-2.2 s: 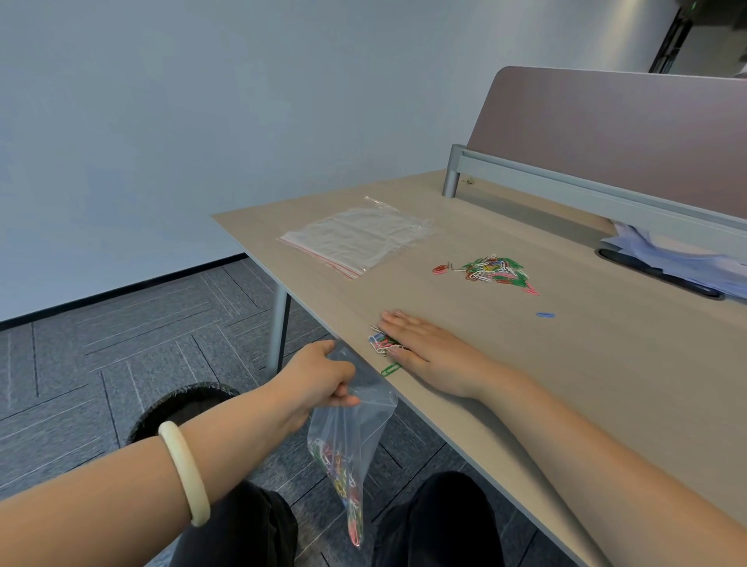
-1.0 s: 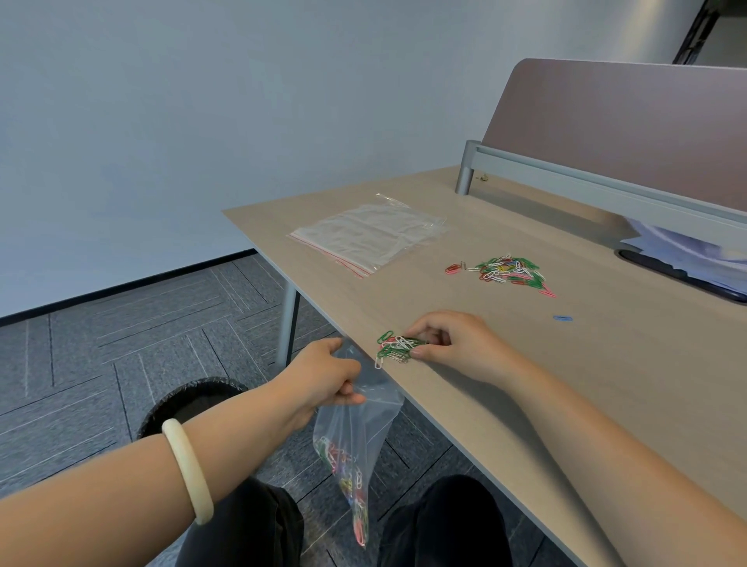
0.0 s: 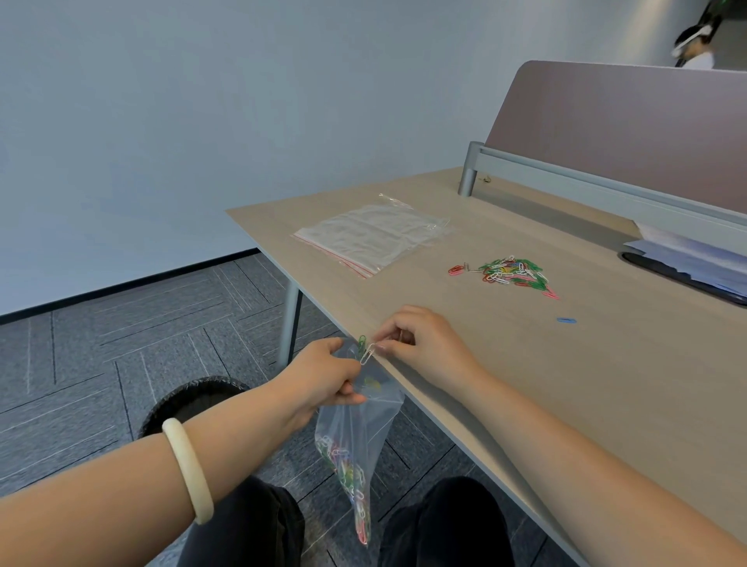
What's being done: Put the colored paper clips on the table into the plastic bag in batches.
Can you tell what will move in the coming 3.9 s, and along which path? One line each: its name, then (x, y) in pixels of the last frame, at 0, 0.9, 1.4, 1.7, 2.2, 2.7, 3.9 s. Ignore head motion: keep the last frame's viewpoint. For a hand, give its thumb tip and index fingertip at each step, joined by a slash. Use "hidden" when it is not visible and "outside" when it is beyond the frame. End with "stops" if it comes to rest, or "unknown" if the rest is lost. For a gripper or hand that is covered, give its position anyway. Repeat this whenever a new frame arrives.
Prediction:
clear zip bag with paper clips: (357, 436) (354, 432) (353, 418) (354, 413) (348, 411) (348, 422) (357, 432)
large pile of colored paper clips: (511, 274) (511, 274) (501, 268) (490, 267) (455, 271) hidden (413, 335)
left hand: (354, 371)/(340, 335) (350, 368)/(338, 332) (344, 366)/(336, 325) (343, 359)/(335, 319) (336, 358)/(327, 320) (340, 368)/(330, 329) (351, 374)/(341, 336)
right hand: (374, 344)/(371, 338) (503, 300)/(562, 287) (493, 256)/(533, 244) (471, 259)/(489, 248) (433, 275)/(428, 261) (403, 318)/(390, 304) (407, 350)/(397, 316)

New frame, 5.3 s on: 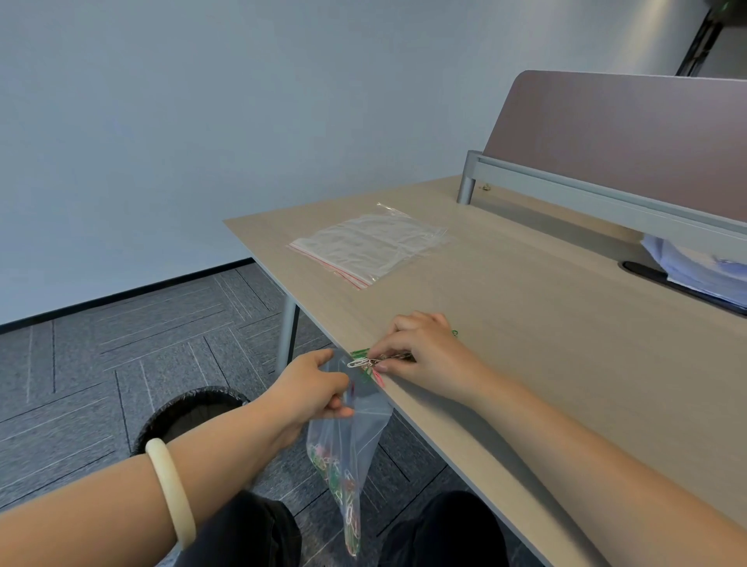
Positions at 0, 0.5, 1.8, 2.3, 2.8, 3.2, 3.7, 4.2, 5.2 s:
large pile of colored paper clips: (376, 362) (409, 356) (405, 357) (378, 361) (371, 358) (377, 359) (384, 360) (415, 362) (415, 362)
right hand: (371, 361)/(362, 350) (413, 369)/(401, 333) (423, 363)/(422, 334) (382, 358)/(366, 345) (371, 370)/(357, 332) (352, 366)/(342, 353) (383, 354)/(373, 339) (399, 321)/(394, 318) (445, 374)/(427, 333)

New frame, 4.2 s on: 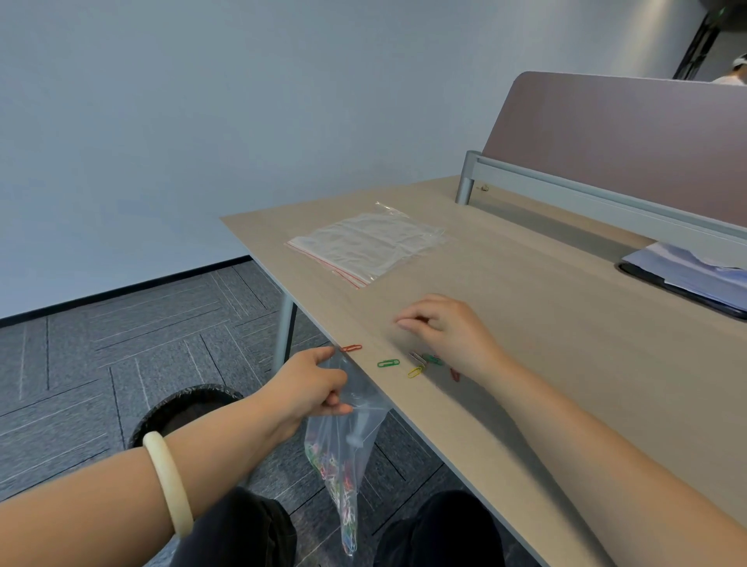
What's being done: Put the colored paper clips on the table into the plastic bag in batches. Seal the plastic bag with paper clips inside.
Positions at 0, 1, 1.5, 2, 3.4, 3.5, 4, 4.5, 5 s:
clear zip bag with paper clips: (343, 445) (336, 449) (336, 447) (336, 446) (317, 438) (305, 436) (212, 367) (545, 228) (616, 281)
large pile of colored paper clips: (414, 364) (414, 364) (391, 360) (364, 359) hidden hidden hidden hidden hidden
left hand: (340, 381)/(333, 342) (333, 385)/(327, 346) (333, 383)/(328, 345) (334, 381)/(328, 342) (299, 384)/(305, 342) (285, 384)/(297, 339) (146, 164)/(233, 226) (442, 70)/(423, 77) (552, 132)/(573, 95)
right hand: (398, 320)/(392, 317) (443, 373)/(425, 332) (402, 354)/(388, 331) (378, 359)/(368, 339) (349, 360)/(330, 347) (330, 365)/(314, 356) (314, 195)/(316, 195) (732, 56)/(722, 81) (612, 132)/(602, 95)

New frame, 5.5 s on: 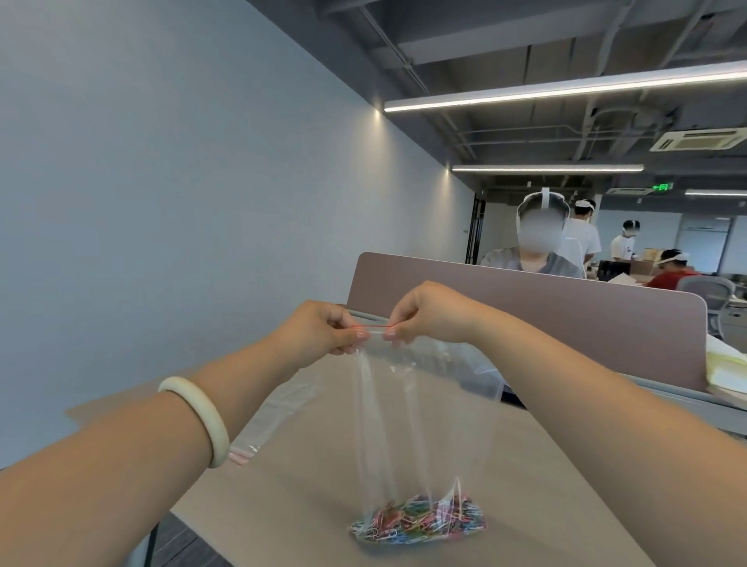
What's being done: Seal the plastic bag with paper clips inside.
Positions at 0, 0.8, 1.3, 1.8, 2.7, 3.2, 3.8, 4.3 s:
left hand: (368, 332)/(360, 339) (380, 329)/(378, 336) (390, 331)/(389, 340) (408, 332)/(405, 338) (421, 334)/(418, 340) (440, 331)/(431, 341) (455, 330)/(451, 330) (459, 329)/(453, 336)
right hand: (383, 337)/(389, 342) (402, 336)/(409, 342) (422, 332)/(424, 337) (437, 334)/(444, 342) (453, 339)/(457, 346) (495, 340)/(501, 349) (498, 337)/(499, 343) (468, 338)/(474, 346)

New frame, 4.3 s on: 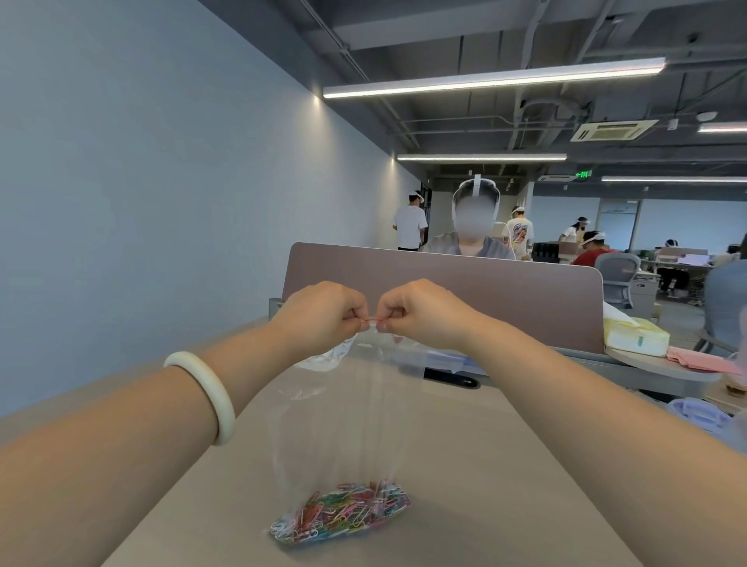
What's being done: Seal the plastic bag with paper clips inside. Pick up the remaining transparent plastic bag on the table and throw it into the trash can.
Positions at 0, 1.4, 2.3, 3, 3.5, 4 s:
clear zip bag with paper clips: (347, 433) (374, 407) (398, 400) (398, 400) hidden hidden
empty clear zip bags: (179, 425) (179, 425) (179, 425) (113, 404) outside outside
left hand: (368, 315)/(364, 321) (321, 321)/(340, 310) (99, 402)/(78, 379) (117, 423)/(108, 411) outside outside
right hand: (377, 322)/(383, 330) (449, 326)/(445, 321) (189, 419)/(218, 395) (202, 405)/(225, 370) (80, 415)/(80, 407) outside

